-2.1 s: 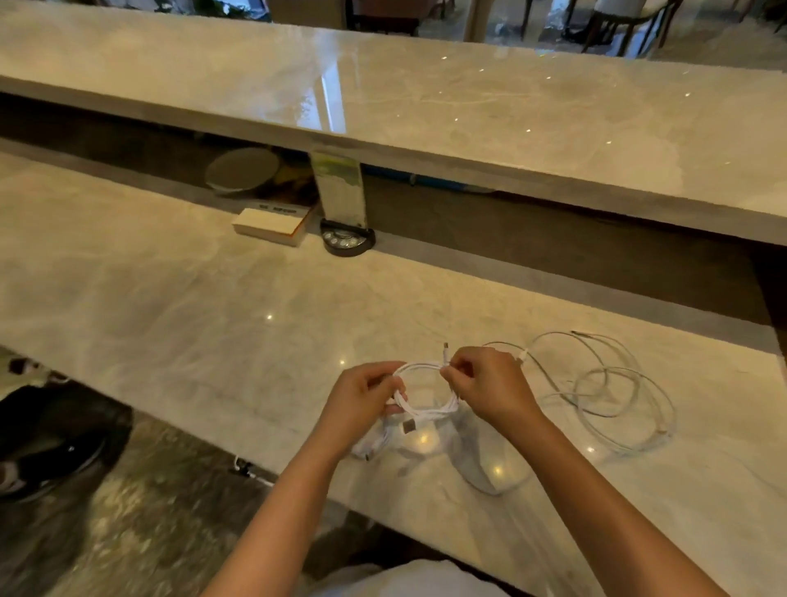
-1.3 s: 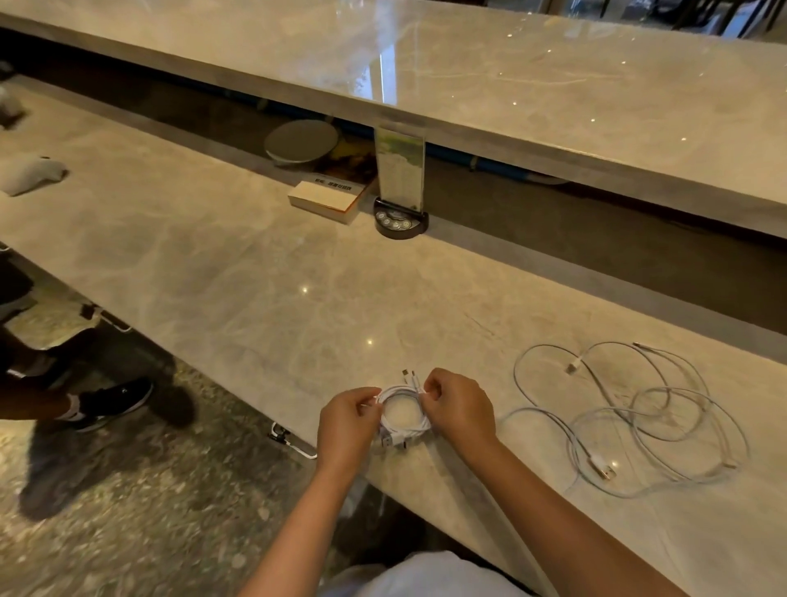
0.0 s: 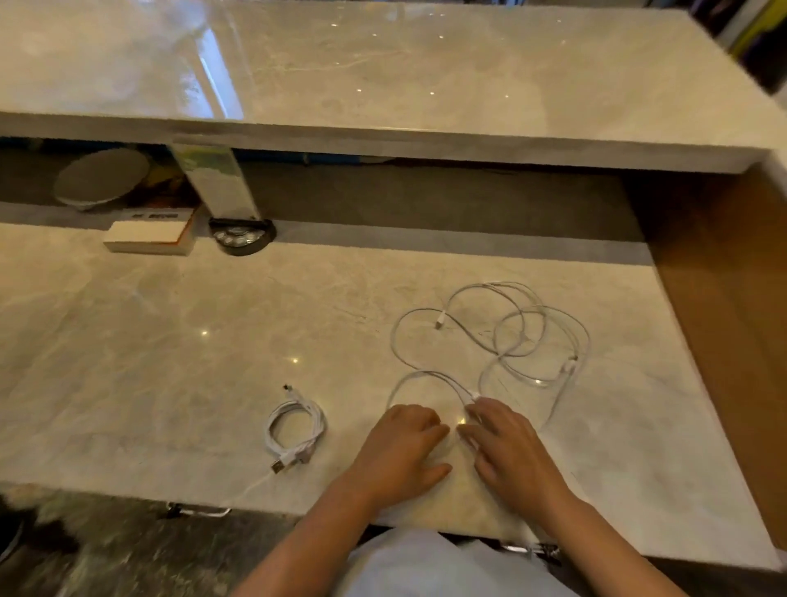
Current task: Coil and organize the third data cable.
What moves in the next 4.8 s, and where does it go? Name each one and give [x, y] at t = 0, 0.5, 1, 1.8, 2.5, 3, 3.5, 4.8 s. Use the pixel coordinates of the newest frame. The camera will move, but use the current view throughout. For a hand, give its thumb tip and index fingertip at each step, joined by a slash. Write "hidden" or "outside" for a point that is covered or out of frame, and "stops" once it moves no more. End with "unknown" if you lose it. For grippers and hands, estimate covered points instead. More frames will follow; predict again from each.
white data cable: [455, 357] [459, 364] [441, 332] [447, 288] [450, 273] [479, 292] [483, 279] [472, 289]
left hand: [446, 462]/[440, 434] [439, 393]/[437, 379] [398, 287]/[414, 287] [423, 254]/[445, 242] [416, 255]/[436, 242] [475, 289]/[486, 314] [447, 252]/[464, 260] [449, 252]/[478, 273]
right hand: [476, 452]/[462, 432] [474, 410]/[473, 406] [453, 368]/[451, 377] [481, 287]/[476, 274] [498, 295]/[492, 295] [466, 263]/[477, 242] [501, 263]/[510, 188] [487, 265]/[474, 236]

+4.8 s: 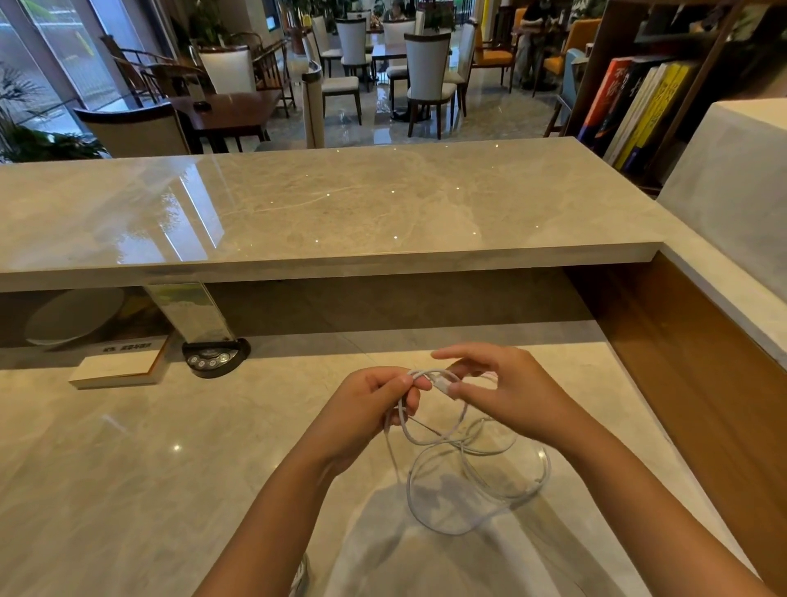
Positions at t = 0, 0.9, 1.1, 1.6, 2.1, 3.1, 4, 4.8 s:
white data cable: [433, 407] [446, 401] [447, 404] [455, 390] [459, 372] [364, 327] [382, 373] [332, 335]
left hand: [409, 371]/[436, 390] [417, 379]/[442, 393] [421, 382]/[441, 380] [425, 378]/[450, 389] [423, 356]/[443, 364] [332, 312]/[350, 311] [356, 362]/[375, 369] [302, 325]/[312, 317]
right hand: [444, 380]/[428, 354] [468, 372]/[473, 360] [475, 369]/[484, 363] [478, 351]/[488, 344] [493, 328]/[497, 316] [439, 421]/[435, 437] [421, 297]/[418, 310] [389, 408]/[374, 402]

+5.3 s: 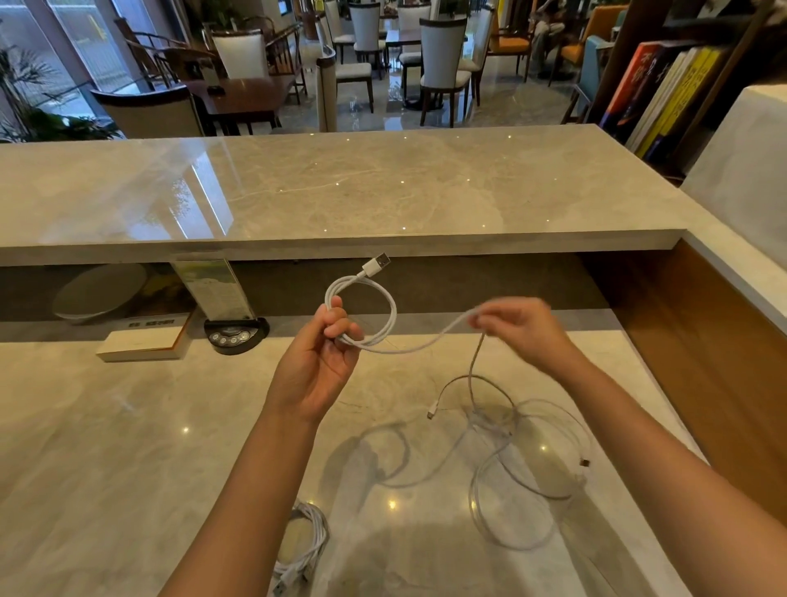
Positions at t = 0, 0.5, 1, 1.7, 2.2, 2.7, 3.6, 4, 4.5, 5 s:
white data cable: [366, 315] [379, 317] [387, 326] [426, 375] [400, 348] [382, 336] [437, 412] [435, 412] [450, 415] [474, 438]
left hand: [329, 307]/[340, 298] [342, 312]/[350, 304] [360, 318]/[364, 315] [406, 357]/[420, 364] [384, 342]/[404, 336] [356, 329]/[370, 321] [411, 395]/[420, 395] [410, 393]/[418, 396] [425, 397]/[434, 398] [446, 420]/[461, 426]
right hand: [480, 314]/[469, 308] [523, 265]/[516, 247] [524, 282]/[517, 272] [469, 284]/[472, 288] [409, 398]/[392, 358] [456, 383]/[456, 381] [492, 415]/[476, 402] [466, 421]/[464, 391] [474, 401]/[468, 396] [544, 397]/[545, 383]

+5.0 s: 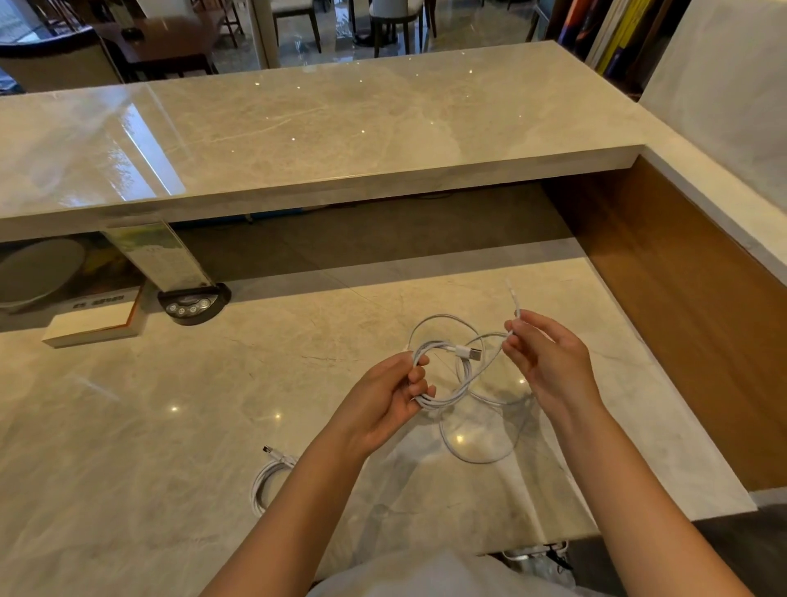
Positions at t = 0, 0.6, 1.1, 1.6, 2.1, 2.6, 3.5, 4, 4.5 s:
white data cable: [445, 373] [454, 399] [459, 398] [464, 397] [447, 400] [430, 405] [276, 457] [268, 485] [264, 496]
left hand: [417, 360]/[431, 363] [430, 371]/[444, 383] [436, 371]/[455, 366] [437, 362]/[441, 358] [429, 354]/[421, 325] [400, 383]/[414, 376] [254, 468]/[248, 445] [249, 490]/[249, 473] [246, 487]/[243, 472]
right hand: [510, 326]/[510, 313] [473, 363]/[456, 370] [455, 379]/[446, 356] [464, 379]/[458, 369] [450, 384]/[454, 390] [436, 383]/[436, 384] [305, 432]/[303, 425] [299, 460]/[297, 459] [292, 463]/[295, 461]

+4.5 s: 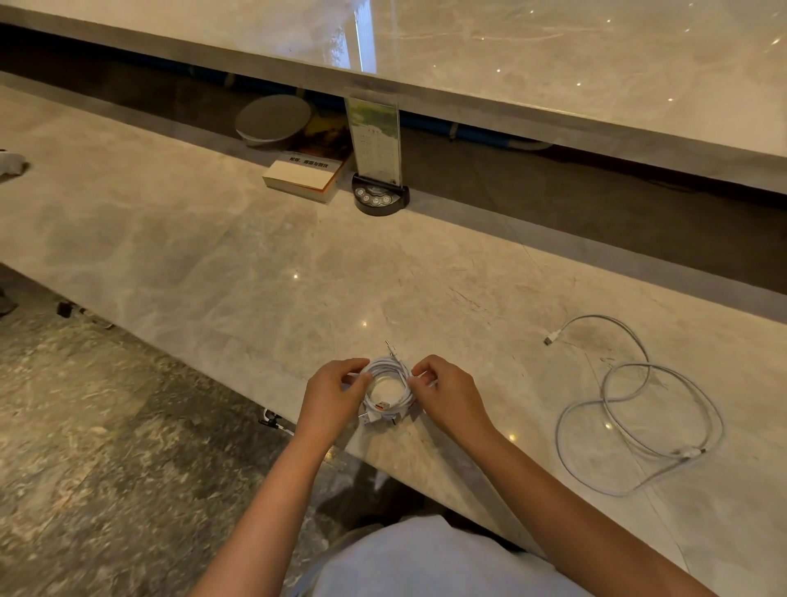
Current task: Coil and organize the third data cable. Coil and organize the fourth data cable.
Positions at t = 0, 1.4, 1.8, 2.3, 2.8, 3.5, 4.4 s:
white data cable: [387, 386] [454, 387] stops
white data cable: [637, 409] [671, 420] [659, 403] [649, 392] [668, 363] [700, 384] [687, 397]
left hand: [367, 370]/[368, 357] [634, 399]/[628, 401] [561, 346]/[563, 351] [564, 330]/[545, 336] [615, 307]/[650, 304] [646, 351]/[676, 357] [645, 356]/[663, 369]
right hand: [411, 374]/[413, 374] [688, 424]/[669, 419] [721, 371]/[724, 361] [782, 351]/[785, 337] [693, 402]/[673, 402] [665, 338]/[694, 283] [677, 353]/[674, 334]

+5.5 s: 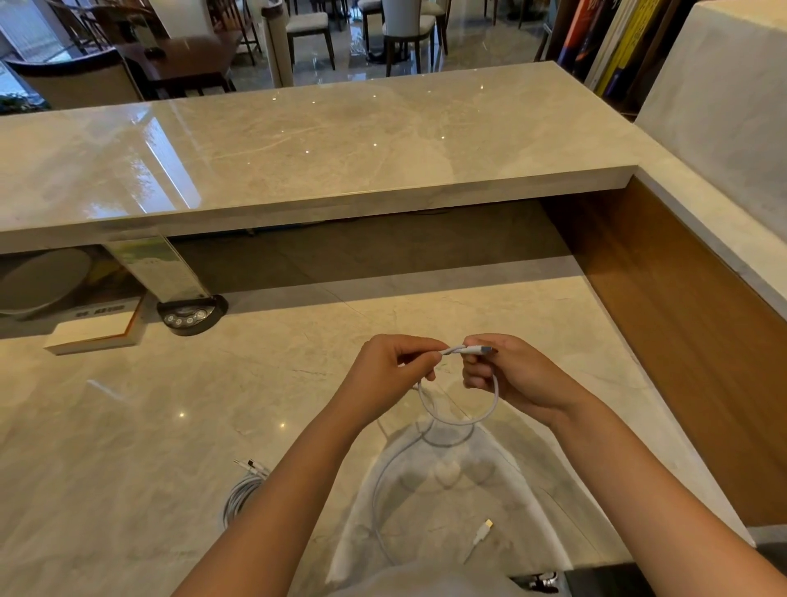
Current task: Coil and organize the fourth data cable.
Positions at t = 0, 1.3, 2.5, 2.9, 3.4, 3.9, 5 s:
white data cable: [459, 386] [452, 349] [318, 297] [354, 320] [390, 330] [389, 349] [399, 369]
left hand: [437, 352]/[456, 345] [419, 336]/[442, 343] [282, 291]/[298, 284] [325, 311]/[342, 308] [357, 319]/[374, 316] [356, 327]/[371, 335] [378, 357]/[391, 362]
right hand: [462, 339]/[467, 364] [470, 308]/[477, 302] [531, 352]/[530, 360] [507, 342]/[499, 320] [401, 393]/[386, 401] [467, 368]/[479, 378] [451, 311]/[442, 325]

